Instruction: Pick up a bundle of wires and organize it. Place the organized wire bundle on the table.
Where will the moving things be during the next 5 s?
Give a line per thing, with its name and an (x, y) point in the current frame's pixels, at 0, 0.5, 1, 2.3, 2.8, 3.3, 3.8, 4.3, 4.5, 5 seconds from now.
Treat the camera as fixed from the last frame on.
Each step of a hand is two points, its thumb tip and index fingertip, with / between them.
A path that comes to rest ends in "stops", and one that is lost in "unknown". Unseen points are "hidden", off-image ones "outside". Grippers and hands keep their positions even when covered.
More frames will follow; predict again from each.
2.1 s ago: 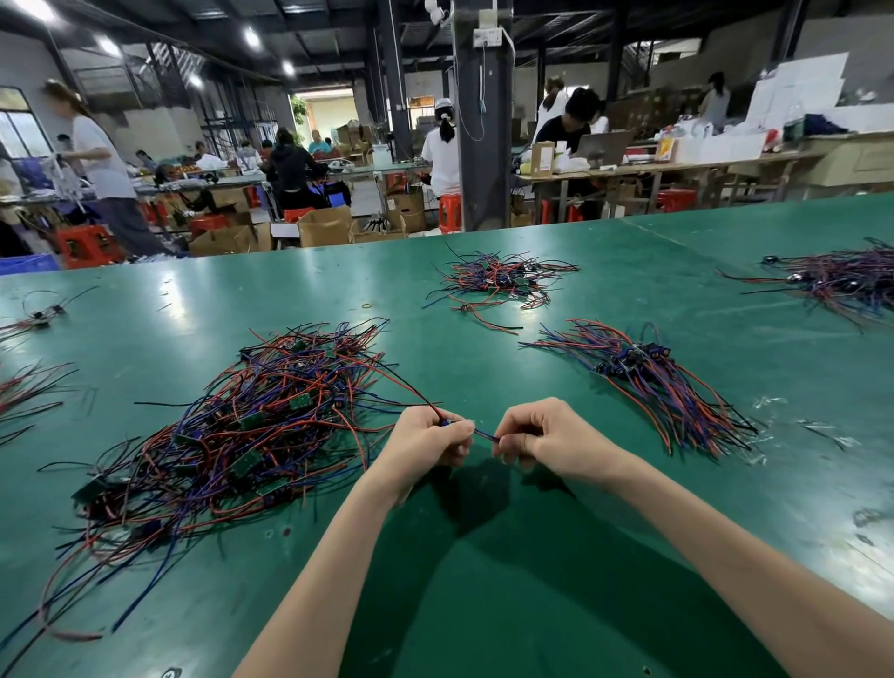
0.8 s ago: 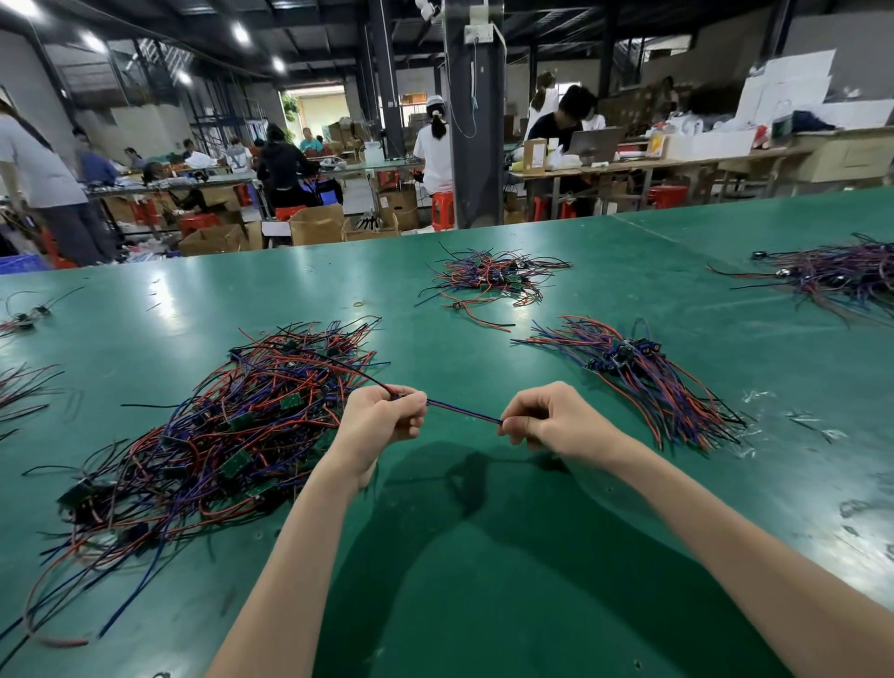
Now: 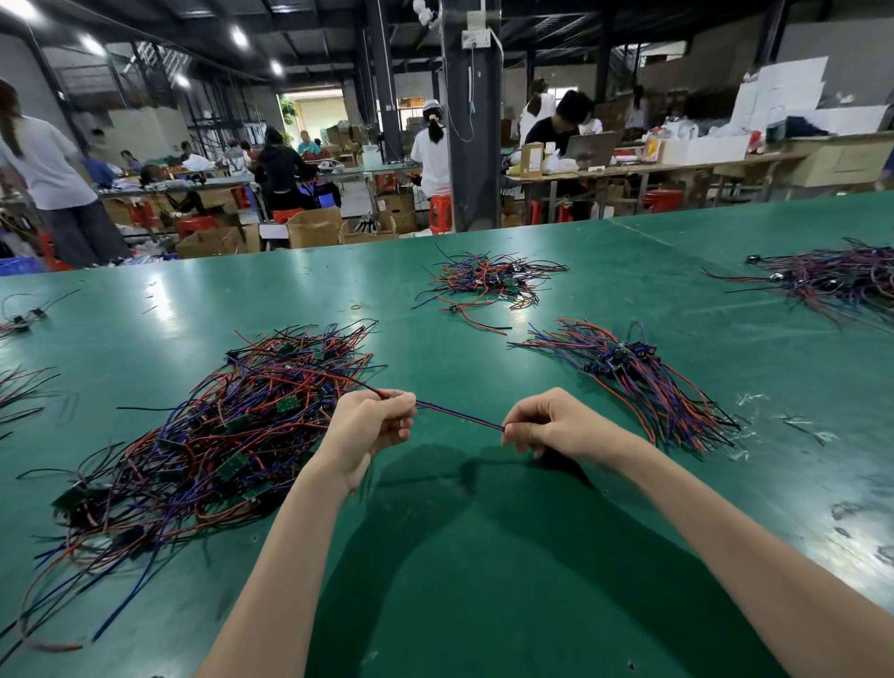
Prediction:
small circuit board with red, black and blue wires: (394, 401) (349, 405) (470, 441) (621, 361) (615, 359) hidden hidden hidden hidden hidden
small circuit board with red, black and blue wires: hidden hidden hidden hidden hidden hidden hidden hidden (246, 413) (239, 350)
left hand: (412, 398)/(410, 404) (371, 393)/(371, 404) (486, 442)/(484, 446) (484, 428)/(493, 435) (479, 427)/(486, 430) (258, 403)/(281, 383) (244, 397)/(252, 381) (277, 396)/(258, 401) (248, 412)/(251, 418) (241, 338)/(241, 335)
right hand: (499, 431)/(504, 442) (528, 379)/(528, 400) (488, 452)/(496, 466) (617, 370)/(621, 366) (609, 378)/(610, 373) (557, 408)/(550, 394) (552, 410)/(546, 397) stops

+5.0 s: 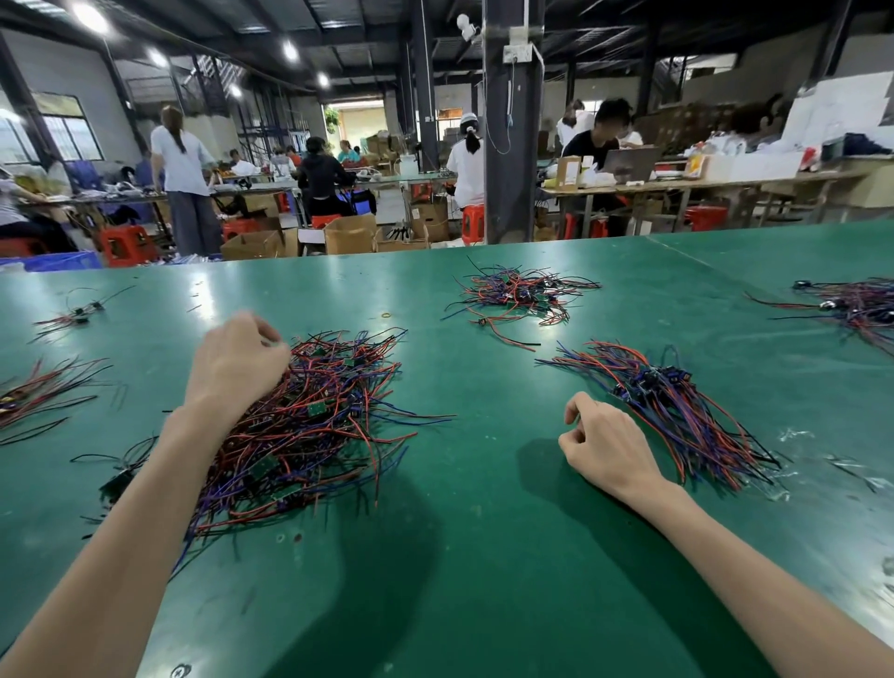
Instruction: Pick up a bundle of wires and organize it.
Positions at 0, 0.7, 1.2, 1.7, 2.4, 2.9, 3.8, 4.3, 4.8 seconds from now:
small circuit board with red, black and blue wires: (277, 355) (488, 413) (514, 436) (513, 444) (517, 438) (523, 431) (508, 453) (506, 470) (511, 476)
left hand: (279, 344)/(280, 340) (497, 421)/(500, 401) (502, 445)/(520, 405) (516, 448)/(513, 440) (494, 434)/(481, 436) (495, 444)/(514, 449) (526, 443)/(507, 447) (530, 480)/(518, 472) (535, 491)/(532, 489)
right hand: (572, 432)/(572, 421) (545, 442)/(541, 424) (523, 423)/(530, 424) (518, 429)/(524, 426) (526, 433)/(529, 409) (534, 428)/(546, 397) (511, 446)/(508, 442) (525, 427)/(518, 432) (554, 411)/(549, 406)

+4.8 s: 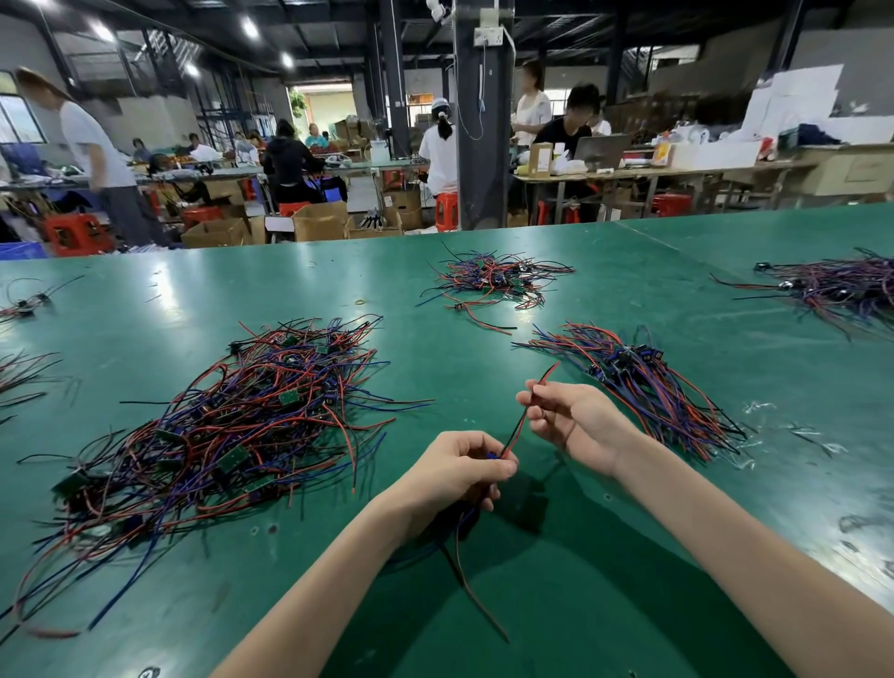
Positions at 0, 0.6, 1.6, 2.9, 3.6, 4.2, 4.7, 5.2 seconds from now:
left hand: (514, 470)/(512, 469) (501, 429)/(515, 461) (492, 461)/(493, 484) (483, 452)/(487, 476) (498, 451)/(499, 480) (508, 451)/(507, 482) (501, 446)/(500, 476) (500, 446)/(499, 475)
right hand: (532, 391)/(526, 386) (541, 370)/(531, 384) (541, 369)/(543, 387) (544, 362)/(538, 382) (547, 366)/(537, 381) (548, 373)/(541, 386) stops

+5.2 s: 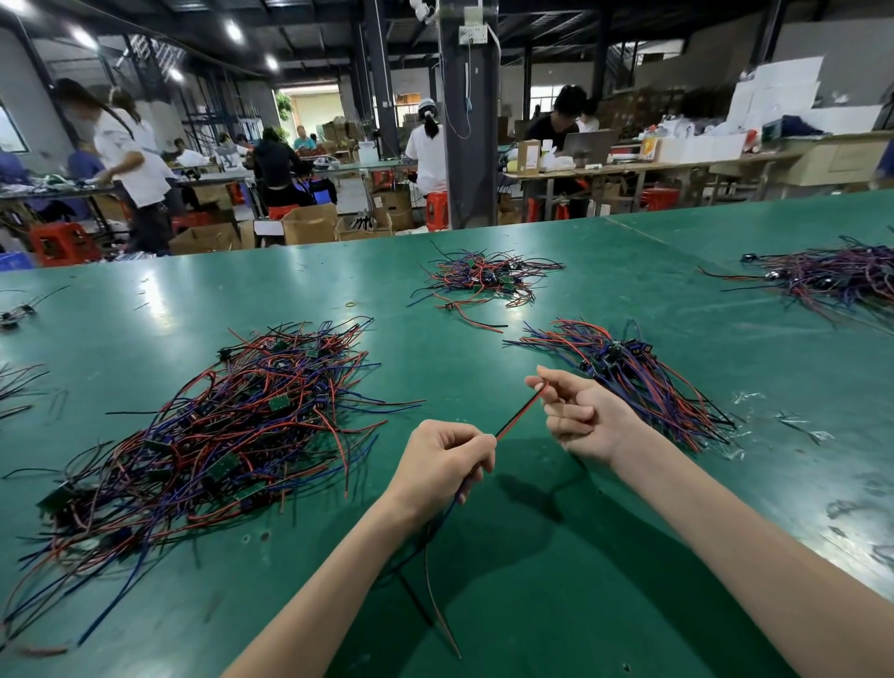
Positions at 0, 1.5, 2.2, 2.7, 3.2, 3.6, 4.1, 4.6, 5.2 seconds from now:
small circuit board with red, black and blue wires: (479, 453) (483, 459) (445, 424) (456, 409) (456, 418) (450, 414) (445, 408) (431, 399) (427, 396)
left hand: (491, 444)/(490, 474) (492, 456)/(492, 481) (445, 396)/(463, 408) (463, 417)/(465, 407) (473, 435)/(467, 407) (469, 425)/(454, 403) (466, 419)/(450, 398) (452, 409)/(435, 388) (447, 405)/(431, 384)
right hand: (535, 371)/(524, 384) (530, 357)/(518, 384) (442, 448)/(437, 456) (463, 429)/(448, 441) (474, 450)/(471, 467) (466, 439)/(461, 461) (467, 443)/(466, 464) (465, 448)/(459, 463) (464, 452)/(464, 463)

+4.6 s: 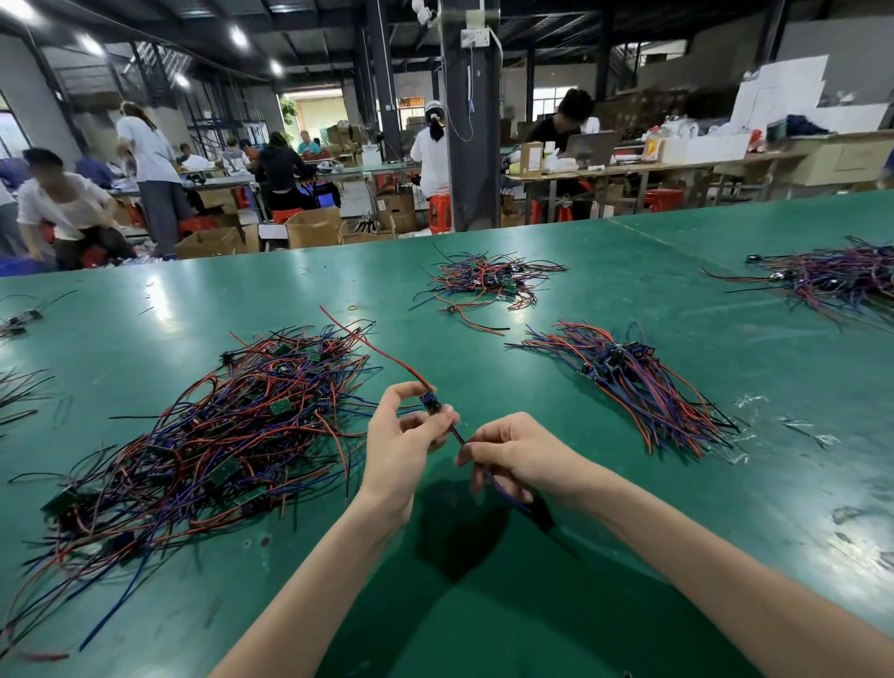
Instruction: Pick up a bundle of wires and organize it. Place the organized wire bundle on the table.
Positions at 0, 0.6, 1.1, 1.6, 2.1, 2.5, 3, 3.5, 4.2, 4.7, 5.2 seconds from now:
small circuit board with red, black and blue wires: (432, 403) (427, 400) (411, 391) (392, 384) (373, 384) (370, 391) (393, 401) (389, 402) (375, 395) (437, 412) (593, 348)
left hand: (452, 413)/(435, 392) (448, 409)/(431, 388) (430, 400)/(414, 379) (413, 390)/(393, 371) (392, 388)/(370, 371) (388, 393)/(368, 376) (409, 405)/(393, 391) (408, 407)/(391, 393) (395, 397)/(381, 390) (457, 421)/(445, 407) (452, 410)/(455, 405)
right hand: (466, 452)/(460, 467) (465, 457)/(465, 467) (465, 458)/(468, 474) (465, 455)/(464, 473) (458, 464)/(448, 480) (467, 438)/(451, 394) (457, 438)/(435, 396) (465, 437)/(432, 408) (470, 452)/(454, 415) (459, 450)/(461, 476) (591, 353)/(585, 366)

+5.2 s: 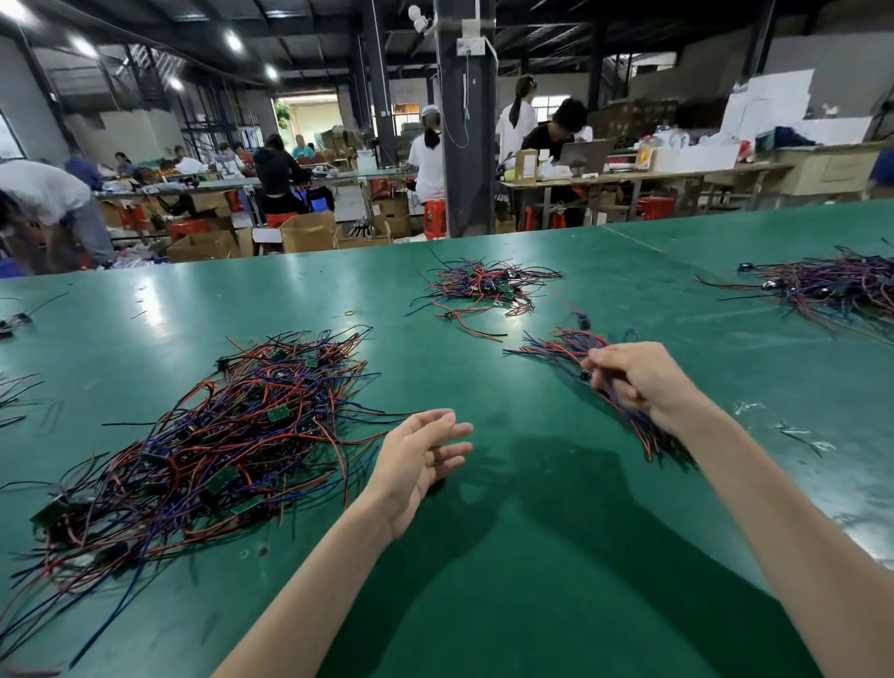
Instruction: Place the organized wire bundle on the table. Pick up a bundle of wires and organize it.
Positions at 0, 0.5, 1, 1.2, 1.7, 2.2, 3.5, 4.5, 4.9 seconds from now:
small circuit board with red, black and blue wires: (592, 355) (626, 370) hidden hidden hidden hidden hidden hidden hidden
small circuit board with red, black and blue wires: hidden hidden hidden hidden (299, 361) (321, 282) (437, 425) (465, 421) (469, 426)
left hand: (453, 417)/(455, 412) (452, 425)/(460, 420) (435, 414)/(446, 408) (326, 354)/(333, 343) (311, 364)/(304, 361) (330, 287)/(315, 278) (443, 413)/(453, 420) (475, 427)/(484, 423) (477, 434)/(484, 423)
right hand: (590, 360)/(585, 373) (635, 398)/(638, 392) (547, 423)/(535, 416) (549, 427)/(526, 412) (552, 428)/(527, 414) (547, 425)/(524, 421) (531, 405)/(502, 400) (469, 410)/(467, 404) (475, 408)/(464, 402)

